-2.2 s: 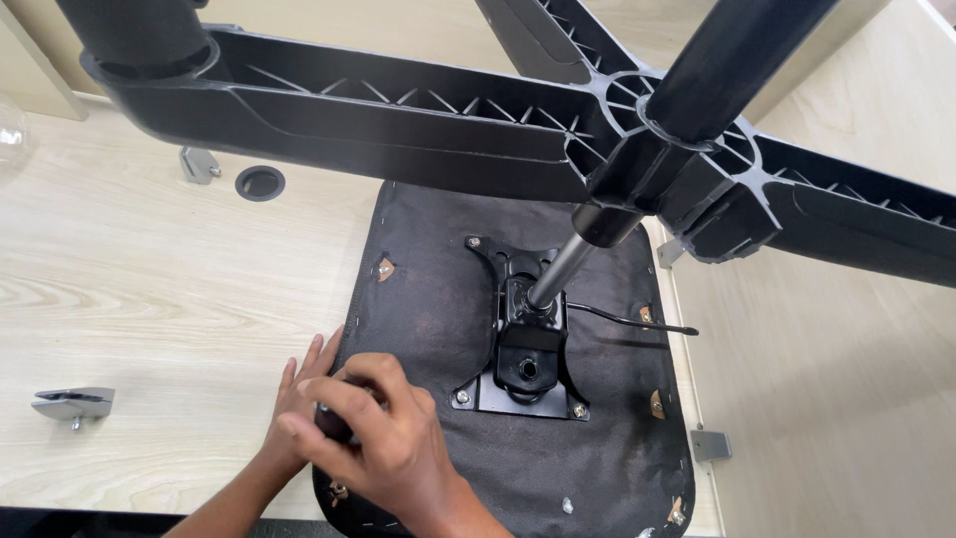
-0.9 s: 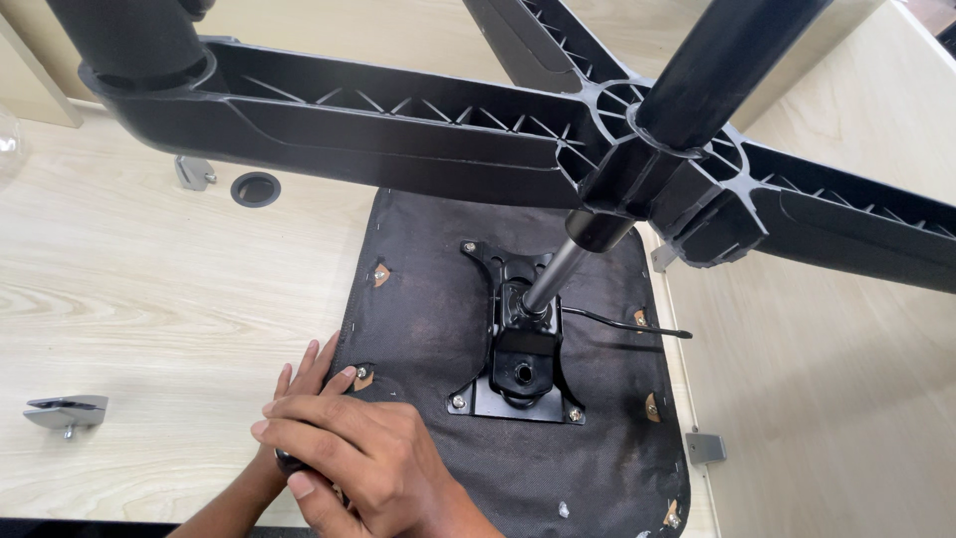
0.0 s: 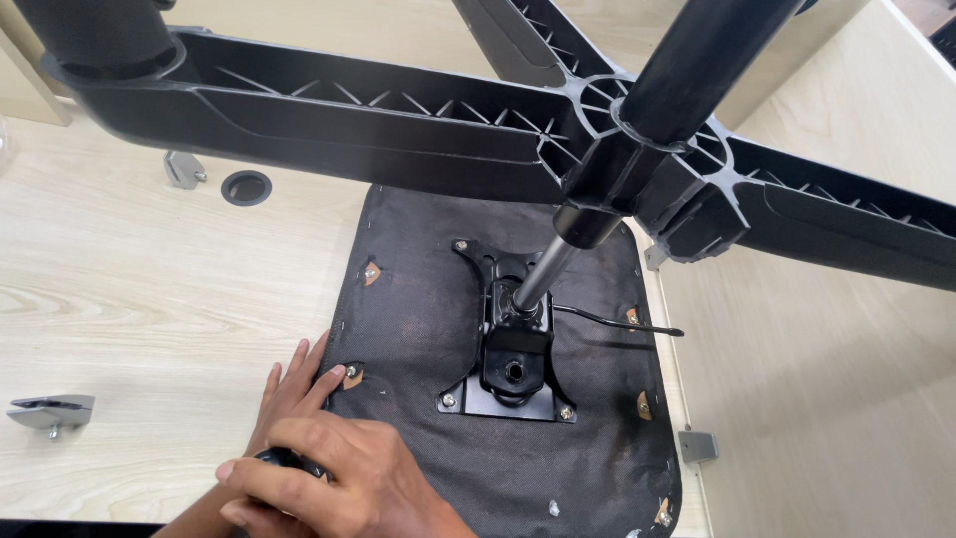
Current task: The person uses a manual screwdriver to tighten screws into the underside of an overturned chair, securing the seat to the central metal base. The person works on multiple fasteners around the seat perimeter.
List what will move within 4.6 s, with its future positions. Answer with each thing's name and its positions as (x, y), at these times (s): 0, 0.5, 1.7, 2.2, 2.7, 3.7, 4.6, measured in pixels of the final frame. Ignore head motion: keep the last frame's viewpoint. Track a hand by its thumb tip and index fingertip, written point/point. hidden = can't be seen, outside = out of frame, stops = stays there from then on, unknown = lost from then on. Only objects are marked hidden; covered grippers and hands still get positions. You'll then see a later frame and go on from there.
black-handled screwdriver: (284, 463) (293, 463) (303, 446) (302, 434) (310, 437) stops
right hand: (239, 505)/(235, 464) (249, 510)/(243, 476) (260, 487)/(254, 447) (258, 474)/(255, 439) (261, 484)/(258, 441) (265, 483)/(274, 443) (260, 488)/(258, 449)

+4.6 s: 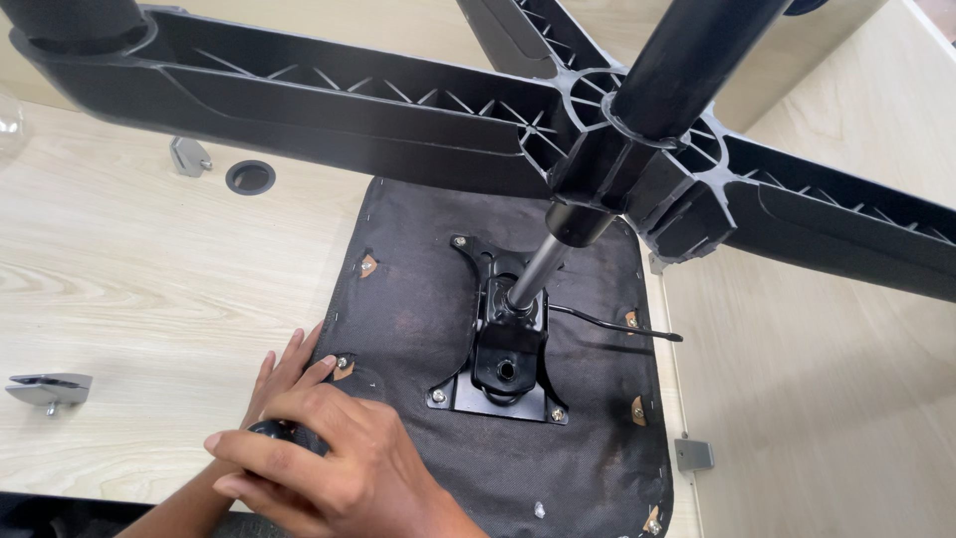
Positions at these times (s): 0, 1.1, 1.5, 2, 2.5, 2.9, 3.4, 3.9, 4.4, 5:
right hand: (223, 483)/(222, 443) (226, 506)/(225, 447) (230, 488)/(218, 443) (232, 508)/(219, 451) (226, 497)/(208, 455) (240, 484)/(207, 452) (234, 481)/(221, 443) (234, 493)/(221, 440) (231, 506)/(235, 446) (243, 473)/(227, 432)

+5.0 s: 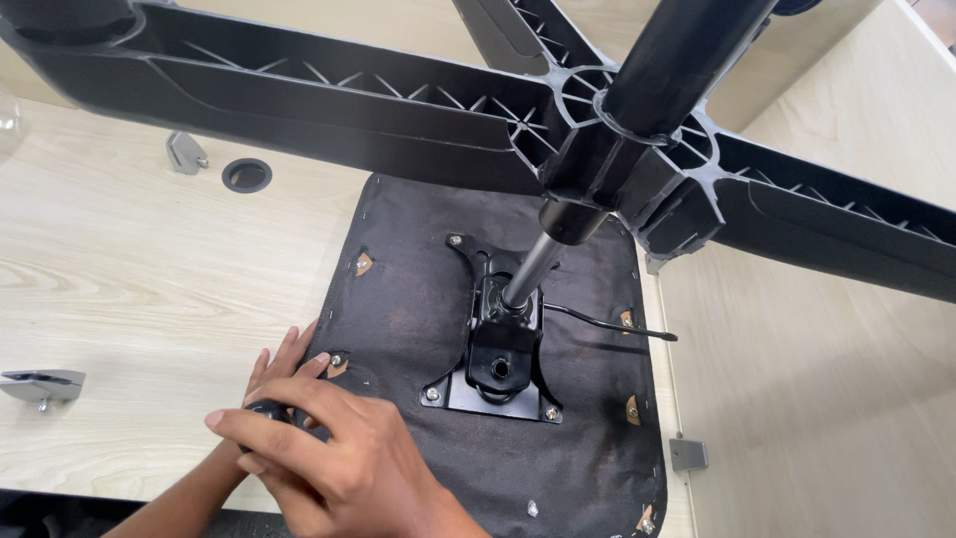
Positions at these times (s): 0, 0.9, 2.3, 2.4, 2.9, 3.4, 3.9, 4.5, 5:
black-handled screwdriver: (270, 418) (265, 420) (302, 457) (311, 452) (365, 411) (369, 364) (381, 376) (501, 402) (576, 412)
left hand: (327, 402)/(331, 357) (326, 397)/(331, 356) (329, 398)/(329, 360) (320, 388)/(329, 359) (314, 377)/(330, 359) (315, 375)/(333, 361) (314, 370)/(334, 358) (316, 356)/(310, 323) (383, 371)/(384, 330)
right hand: (238, 462)/(222, 421) (234, 465)/(222, 427) (242, 473)/(281, 438) (247, 462)/(297, 433) (332, 375)/(361, 387) (356, 381)/(402, 373) (376, 417)/(366, 366) (496, 446)/(490, 385) (563, 441)/(570, 387)

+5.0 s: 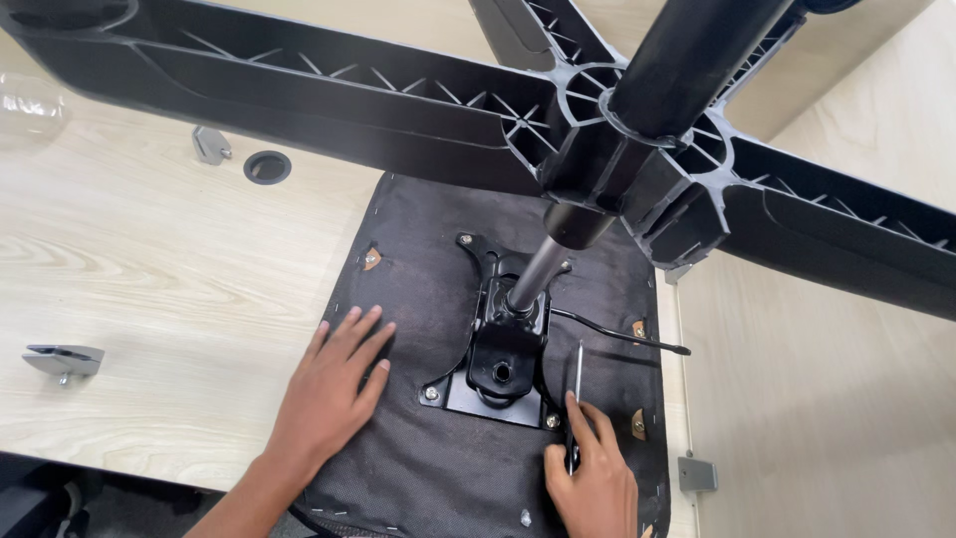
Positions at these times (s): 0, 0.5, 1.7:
black-handled screwdriver: (575, 415) (578, 371) (581, 371)
left hand: (382, 366)/(385, 325) (448, 366)/(444, 321) (418, 341)/(400, 299)
right hand: (561, 444)/(571, 390) (562, 373)/(579, 347) (581, 397)/(607, 354)

